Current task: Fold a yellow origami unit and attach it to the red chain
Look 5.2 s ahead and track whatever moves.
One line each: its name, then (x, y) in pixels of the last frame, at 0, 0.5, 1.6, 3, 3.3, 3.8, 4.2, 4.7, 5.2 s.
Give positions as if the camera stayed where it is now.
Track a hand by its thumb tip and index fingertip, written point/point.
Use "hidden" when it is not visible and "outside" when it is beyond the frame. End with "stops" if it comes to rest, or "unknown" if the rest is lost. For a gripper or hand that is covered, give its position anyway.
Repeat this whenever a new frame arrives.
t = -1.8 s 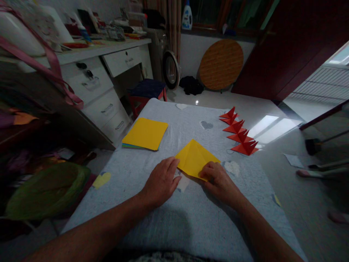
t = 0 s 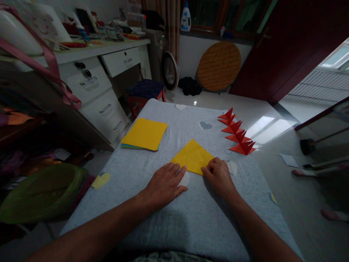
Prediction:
left hand: (186, 188)/(186, 169) (186, 187)/(186, 169) (185, 186)/(183, 170) (176, 181)/(170, 167) (175, 181)/(170, 168) (173, 176)/(175, 163) (186, 177)/(197, 168) (178, 169)/(184, 171) (177, 169)/(185, 165)
right hand: (205, 168)/(207, 175) (205, 168)/(207, 175) (195, 176)/(190, 174) (204, 183)/(194, 173) (226, 191)/(210, 180) (205, 171)/(207, 168) (202, 176)/(199, 177) (211, 171)/(203, 163) (202, 178)/(199, 180)

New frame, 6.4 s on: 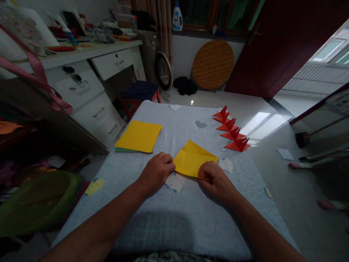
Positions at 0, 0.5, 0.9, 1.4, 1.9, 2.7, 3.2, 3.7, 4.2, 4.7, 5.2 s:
right hand: (201, 178)/(204, 180) (197, 183)/(196, 185) (200, 172)/(202, 176) (200, 170)/(203, 172) (201, 169)/(202, 165) (201, 170)/(201, 162) (201, 169)/(202, 162) (204, 169)/(206, 161) (205, 171)/(209, 163) (205, 170)/(209, 164) (199, 177)/(192, 173)

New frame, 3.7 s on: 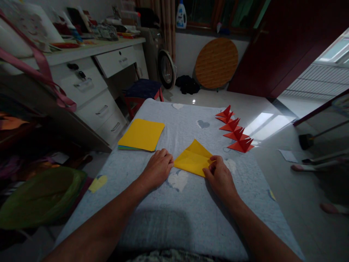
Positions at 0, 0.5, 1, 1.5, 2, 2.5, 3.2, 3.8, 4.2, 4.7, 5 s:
left hand: (172, 163)/(172, 166) (172, 163)/(172, 166) (173, 164)/(172, 166) (173, 164)/(172, 166) (173, 164)/(172, 166) (173, 163)/(172, 166) (172, 162)/(172, 165) (187, 183)/(191, 174) (190, 193)/(192, 174) (192, 194)/(193, 173) (193, 195)/(194, 173)
right hand: (207, 169)/(209, 161) (208, 171)/(212, 163) (207, 170)/(212, 164) (201, 176)/(195, 173) (192, 184)/(193, 171) (197, 176)/(197, 179) (201, 176)/(202, 180) (207, 175)/(206, 182) (212, 164)/(211, 170) (209, 167)/(210, 172) (209, 167)/(210, 173)

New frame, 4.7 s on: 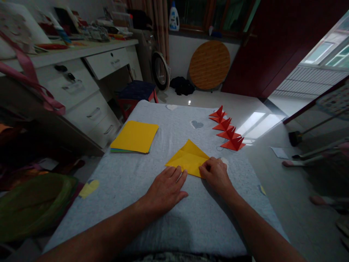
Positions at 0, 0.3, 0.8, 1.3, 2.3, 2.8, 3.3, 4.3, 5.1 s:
left hand: (186, 194)/(187, 173) (188, 195)/(188, 173) (188, 196)/(189, 173) (188, 195)/(188, 174) (190, 195)/(189, 172) (181, 198)/(182, 173) (169, 165)/(169, 166) (176, 185)/(180, 170) (165, 184)/(167, 164)
right hand: (203, 166)/(203, 172) (203, 166)/(203, 172) (203, 167)/(204, 172) (203, 167)/(204, 173) (192, 175)/(190, 178) (189, 179)/(187, 177) (187, 181)/(185, 174) (181, 188)/(181, 171) (183, 188)/(180, 170)

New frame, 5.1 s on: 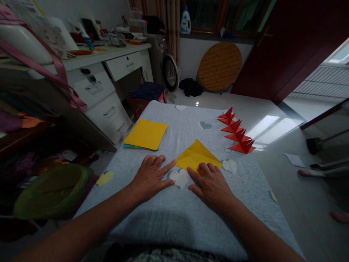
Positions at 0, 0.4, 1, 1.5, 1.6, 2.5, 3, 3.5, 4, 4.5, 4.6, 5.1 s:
left hand: (172, 181)/(175, 162) (178, 187)/(181, 167) (185, 192)/(187, 171) (183, 188)/(182, 169) (182, 189)/(181, 169) (190, 170)/(195, 172) (179, 160)/(183, 164) (178, 172)/(189, 165) (177, 166)/(178, 168) (176, 164)/(177, 166) (174, 163)/(175, 165) (178, 164)/(175, 164)
right hand: (189, 186)/(188, 169) (189, 187)/(188, 169) (188, 192)/(188, 173) (208, 199)/(205, 181) (211, 200)/(208, 183) (202, 175)/(202, 172) (213, 170)/(208, 171) (201, 175)/(199, 179) (201, 176)/(200, 180) (205, 166)/(207, 172) (205, 166)/(208, 172) (205, 165)/(207, 169)

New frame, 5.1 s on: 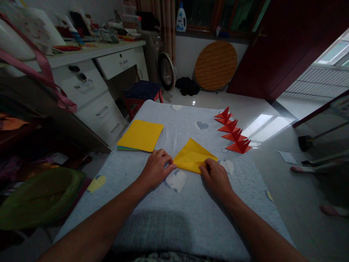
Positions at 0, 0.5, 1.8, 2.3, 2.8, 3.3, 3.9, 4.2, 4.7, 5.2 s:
left hand: (175, 166)/(172, 166) (174, 169)/(175, 167) (174, 165)/(173, 167) (174, 165)/(173, 167) (174, 165)/(173, 167) (174, 165)/(173, 166) (171, 163)/(170, 166) (179, 178)/(185, 174) (181, 194)/(187, 175) (180, 193)/(184, 171)
right hand: (202, 167)/(204, 170) (204, 169)/(204, 163) (205, 166)/(203, 167) (202, 167)/(201, 171) (190, 180)/(193, 167) (187, 185)/(191, 169) (184, 190)/(185, 169) (184, 189)/(186, 169) stops

